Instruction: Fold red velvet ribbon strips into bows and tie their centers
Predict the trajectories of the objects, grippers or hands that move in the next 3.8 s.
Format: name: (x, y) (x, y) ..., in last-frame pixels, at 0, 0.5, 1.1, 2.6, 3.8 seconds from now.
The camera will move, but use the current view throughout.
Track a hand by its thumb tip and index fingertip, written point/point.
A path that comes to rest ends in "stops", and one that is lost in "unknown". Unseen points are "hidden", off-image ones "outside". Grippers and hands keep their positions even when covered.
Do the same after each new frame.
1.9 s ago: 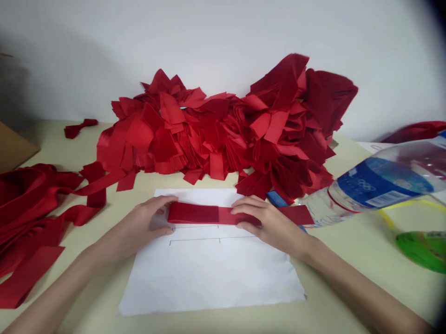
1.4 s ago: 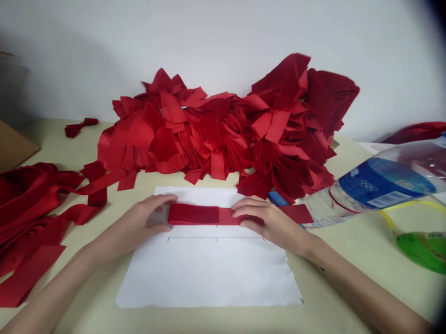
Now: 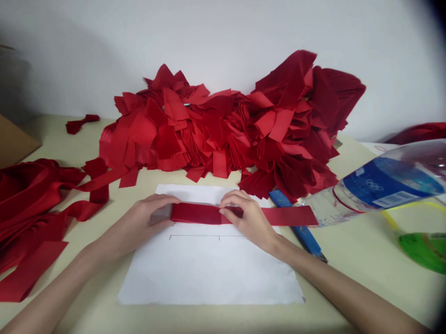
left hand: (172, 218)/(182, 203) (174, 219)/(183, 203) (173, 217)/(181, 198) (175, 211)/(181, 201) (179, 211)/(183, 202)

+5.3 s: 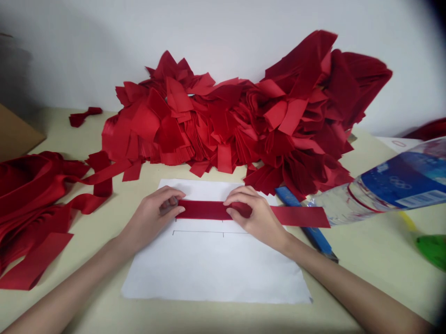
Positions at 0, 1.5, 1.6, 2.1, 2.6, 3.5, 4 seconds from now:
left hand: (182, 206)/(185, 200) (178, 212)/(196, 211) stops
right hand: (232, 207)/(226, 207) (227, 215)/(223, 206) (229, 213)/(224, 205) (228, 215)/(224, 210) (231, 215)/(224, 208) (228, 215)/(221, 204) (235, 211)/(228, 212)

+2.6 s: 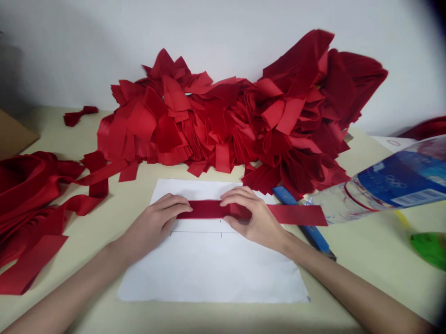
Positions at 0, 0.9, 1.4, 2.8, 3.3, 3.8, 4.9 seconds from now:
right hand: (229, 215)/(221, 208) (226, 215)/(219, 204) (232, 210)/(226, 212) (232, 206)/(227, 204) (232, 205)/(227, 206) (231, 201)/(230, 203) (231, 205)/(222, 207)

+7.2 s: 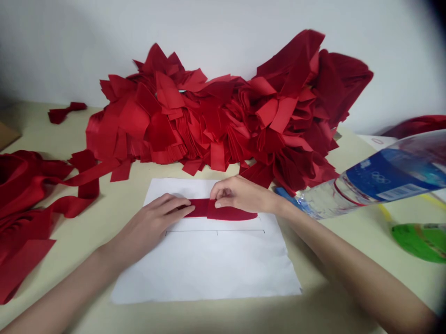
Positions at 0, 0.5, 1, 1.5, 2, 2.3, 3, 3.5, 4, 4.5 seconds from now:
left hand: (166, 214)/(194, 210) (166, 214)/(193, 210) (176, 218)/(203, 209) (173, 217)/(203, 208) (172, 217)/(205, 207) (172, 217)/(208, 208) (174, 218)/(207, 207) stops
right hand: (216, 203)/(213, 203) (211, 198)/(207, 197) (215, 197)/(213, 196) (250, 205)/(248, 205) (253, 205)/(250, 205) (253, 204)/(249, 201) (257, 207)/(251, 212) stops

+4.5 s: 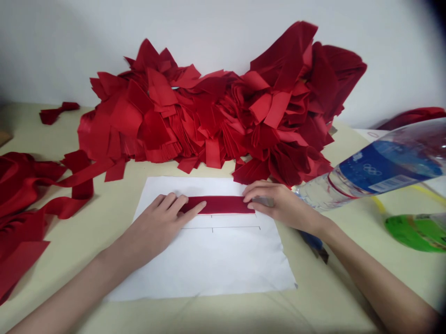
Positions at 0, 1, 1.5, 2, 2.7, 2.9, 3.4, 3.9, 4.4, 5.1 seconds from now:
red velvet ribbon strip: (212, 205) (212, 205) (212, 205) (212, 206) (210, 206) (210, 206) (214, 207) (217, 209) (217, 211) (215, 215)
left hand: (172, 215)/(204, 203) (170, 214)/(203, 203) (169, 214)/(204, 203) (197, 200)/(203, 217) (207, 195)/(207, 204) (208, 195)/(210, 202) (208, 195)/(213, 204) (213, 196)/(220, 203) (213, 197)/(218, 205) (213, 203)/(214, 213)
right hand: (250, 202)/(245, 205) (252, 203)/(247, 205) (252, 202)/(249, 205) (240, 207)/(235, 211) (218, 218)/(217, 223) (219, 218)/(218, 222) (223, 202)/(217, 204) (223, 200)/(220, 204) (223, 201)/(220, 206) (221, 205)/(218, 209)

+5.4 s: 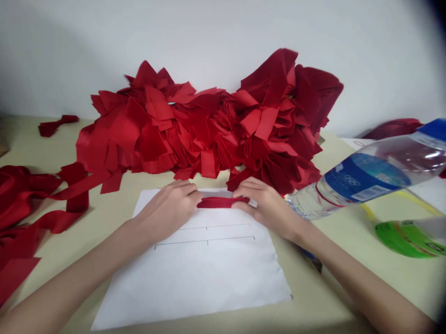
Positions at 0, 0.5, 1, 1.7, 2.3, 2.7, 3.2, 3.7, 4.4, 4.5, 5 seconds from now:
red velvet ribbon strip: (210, 202) (209, 232) (209, 230) (206, 229) (208, 230) (208, 229) (209, 229) (207, 228) (204, 233) stops
left hand: (199, 200)/(200, 211) (197, 245)/(201, 255) (203, 228)/(202, 238) (203, 226)/(198, 223) (196, 228)/(198, 242) (193, 239)/(195, 248) (199, 235)/(197, 245) (202, 231)/(201, 237) (202, 228)/(197, 237) (203, 228)/(198, 234) (195, 242)/(192, 250)
right hand: (234, 202)/(233, 202) (217, 253)/(219, 247) (218, 226)/(214, 233) (212, 228)/(213, 220) (219, 226)/(217, 233) (221, 239)/(219, 240) (213, 236)/(217, 235) (213, 229)/(217, 232) (209, 229)/(214, 231) (207, 229)/(213, 229) (214, 235)/(216, 237)

